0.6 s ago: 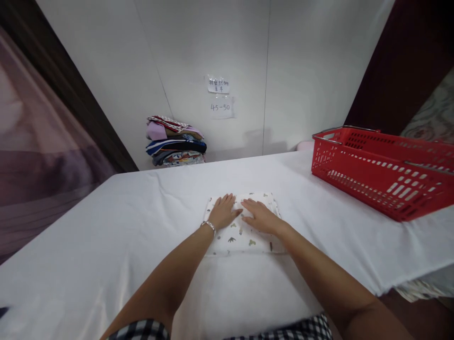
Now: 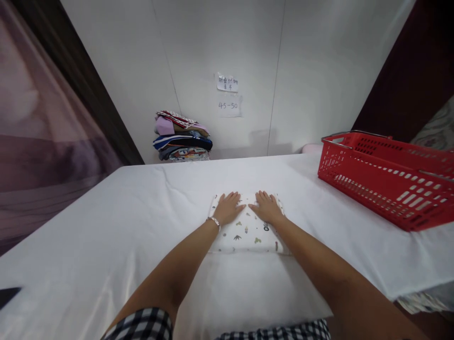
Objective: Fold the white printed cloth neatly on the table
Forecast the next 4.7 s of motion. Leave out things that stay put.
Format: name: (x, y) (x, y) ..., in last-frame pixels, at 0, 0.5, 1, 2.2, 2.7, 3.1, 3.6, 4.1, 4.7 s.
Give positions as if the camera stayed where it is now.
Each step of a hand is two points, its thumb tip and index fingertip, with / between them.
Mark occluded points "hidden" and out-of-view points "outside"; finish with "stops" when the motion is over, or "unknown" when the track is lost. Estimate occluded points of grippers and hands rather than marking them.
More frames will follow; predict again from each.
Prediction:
white printed cloth: (248, 224) (245, 223) (246, 223) (248, 226) (249, 227) (254, 221) stops
left hand: (243, 204)/(240, 196) (231, 195)/(231, 196) (230, 193)/(230, 197) (222, 201)/(218, 207) unknown

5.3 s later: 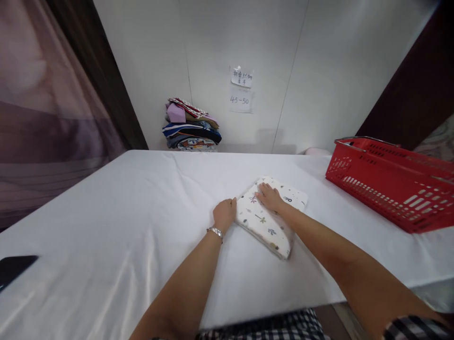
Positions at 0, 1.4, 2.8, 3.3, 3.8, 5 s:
white printed cloth: (270, 212) (269, 208) (288, 208) stops
left hand: (235, 199)/(235, 210) (234, 217)/(241, 205) (256, 206)/(258, 208) (257, 204)/(255, 203) stops
right hand: (256, 193)/(258, 186) (273, 246)/(264, 231) (260, 207)/(263, 207) (264, 205)/(263, 209) (263, 208)/(262, 208) (265, 210)/(263, 211)

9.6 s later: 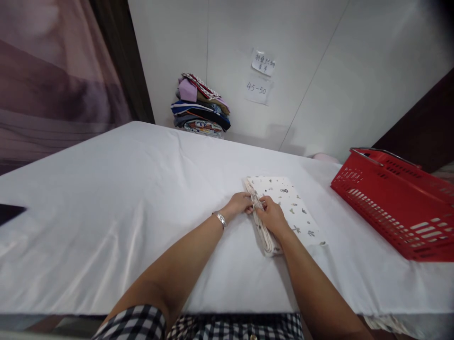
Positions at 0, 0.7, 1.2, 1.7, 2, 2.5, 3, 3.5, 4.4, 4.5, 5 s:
left hand: (253, 203)/(256, 198) (254, 204)/(256, 198) (254, 204)/(257, 199) (254, 195)/(255, 198) (255, 185)/(253, 192) (251, 180)/(250, 185) (250, 179)/(247, 186) (267, 190)/(265, 185) (256, 181)/(256, 177) (252, 182)/(252, 175) (244, 190)/(244, 180)
right hand: (258, 208)/(258, 202) (260, 208)/(260, 200) (259, 208)/(258, 199) (256, 209)/(256, 204) (256, 209)/(254, 206) (256, 213)/(254, 213) (253, 218)/(253, 216) (253, 219)/(252, 213) (312, 240)/(312, 226) (313, 234)/(316, 221) (313, 217)/(313, 204)

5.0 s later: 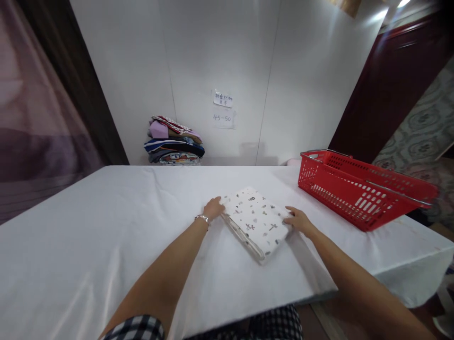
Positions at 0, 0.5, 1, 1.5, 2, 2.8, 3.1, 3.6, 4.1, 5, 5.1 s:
left hand: (223, 209)/(221, 199) (216, 214)/(217, 210) (225, 216)/(220, 217) (225, 216)/(221, 216) (225, 216)/(220, 220) (221, 213)/(219, 219) (222, 213)/(219, 218) (231, 210)/(231, 201) (238, 214)/(237, 206) (247, 200)/(240, 192) (245, 200)/(237, 193)
right hand: (285, 218)/(284, 206) (257, 214)/(255, 205) (248, 220)/(246, 214) (240, 230)/(236, 219) (240, 230)/(235, 218) (239, 232)/(236, 218) (269, 218)/(272, 208) (272, 221)/(275, 213) (264, 203)/(266, 194) unknown

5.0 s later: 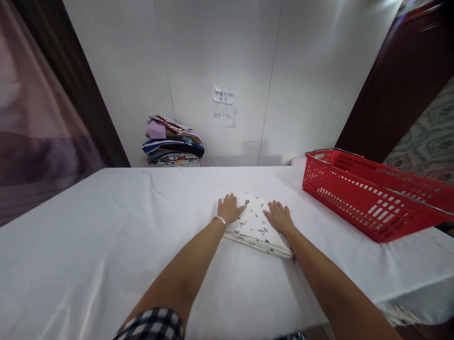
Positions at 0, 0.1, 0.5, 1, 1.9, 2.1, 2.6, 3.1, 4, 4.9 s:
white printed cloth: (256, 222) (256, 225) (256, 224) (257, 222) (261, 224) (261, 224) (258, 223) (254, 194) (235, 234) (237, 238)
left hand: (246, 207)/(238, 198) (244, 207)/(235, 198) (243, 207)/(235, 198) (242, 207)/(234, 198) (236, 204)/(231, 196) (236, 204)/(230, 196) (232, 204)/(228, 183) unknown

